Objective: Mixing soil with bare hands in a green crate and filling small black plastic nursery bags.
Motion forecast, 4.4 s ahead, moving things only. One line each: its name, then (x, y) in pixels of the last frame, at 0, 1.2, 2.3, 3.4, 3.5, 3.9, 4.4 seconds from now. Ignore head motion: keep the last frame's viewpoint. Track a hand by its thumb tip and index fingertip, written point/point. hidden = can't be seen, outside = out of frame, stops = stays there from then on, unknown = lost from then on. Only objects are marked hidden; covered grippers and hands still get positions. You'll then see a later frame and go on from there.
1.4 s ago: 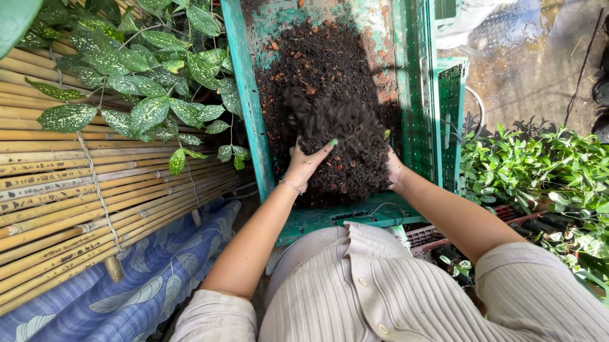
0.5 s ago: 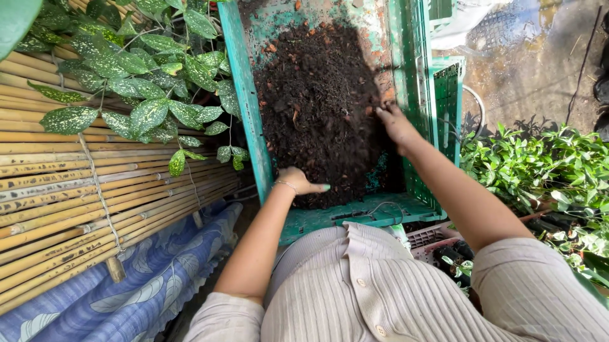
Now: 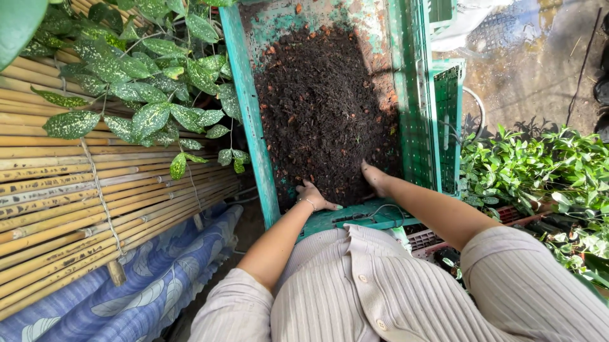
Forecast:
pile of dark potting soil: (325, 119) (326, 116) (329, 93) (327, 101) (326, 95) (325, 111) (326, 117)
left hand: (337, 209)/(301, 180) (334, 148)/(316, 95) (314, 40)/(292, 31) (308, 58)/(313, 60) (325, 76)/(322, 62) (325, 168)/(319, 131) (308, 141)/(313, 122)
right hand: (362, 160)/(356, 171) (325, 120)/(327, 89) (349, 32)/(353, 22) (352, 50)/(334, 53) (346, 62)/(334, 53) (334, 156)/(330, 114) (344, 138)/(343, 104)

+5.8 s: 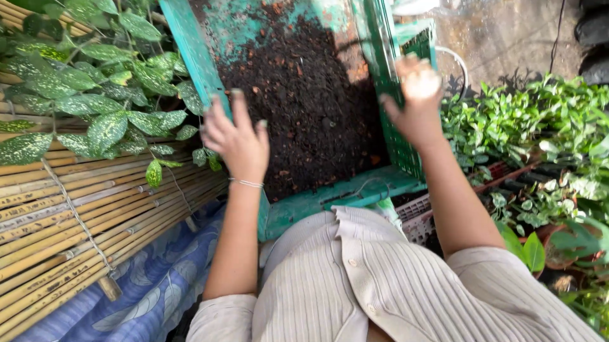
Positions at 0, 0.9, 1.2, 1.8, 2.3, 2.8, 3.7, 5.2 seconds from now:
large green plastic crate: (293, 90) (301, 108) (303, 113) (297, 111) stops
pile of dark potting soil: (304, 109) (314, 132) (312, 136) (304, 146) stops
small black plastic nursery bag: hidden hidden hidden (396, 142) (412, 140) (392, 118) (330, 115) (319, 143)
left hand: (264, 123)/(236, 93) (223, 134)/(197, 103) (234, 147)/(210, 119) (343, 153)/(320, 126) (356, 166)/(331, 145) (360, 130)/(360, 110) (326, 117)/(313, 120) (305, 153)/(321, 126)
right hand: (380, 105)/(389, 71) (403, 112)/(408, 86) (398, 134)/(405, 110) (396, 165)/(396, 136) (413, 143)/(419, 130) (405, 142)/(420, 97) (346, 129)/(361, 92) (319, 166)/(325, 152)

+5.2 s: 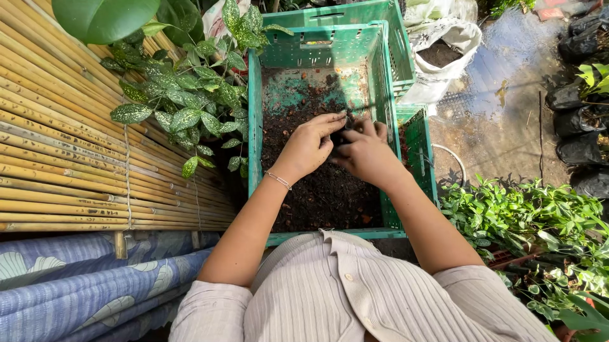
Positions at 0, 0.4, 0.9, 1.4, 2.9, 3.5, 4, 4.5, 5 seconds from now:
small black plastic nursery bag: (340, 140) (322, 140) (305, 152) (308, 151) (328, 155) (326, 149) (325, 149) (327, 146) (329, 144)
left hand: (328, 141)/(345, 121) (311, 143)/(322, 118) (297, 150)/(303, 137) (303, 152)/(308, 134) (320, 159)/(325, 139) (320, 160)/(320, 135) (317, 157)/(321, 137) (320, 154)/(328, 139) (317, 151)/(320, 134)
right hand: (335, 164)/(342, 155) (333, 162)/(335, 145) (312, 151)/(311, 130) (332, 171)/(329, 149) (330, 143)/(327, 142) (331, 148)/(327, 136) (333, 151)/(326, 142) (332, 143)/(335, 137) (340, 140)/(343, 136)

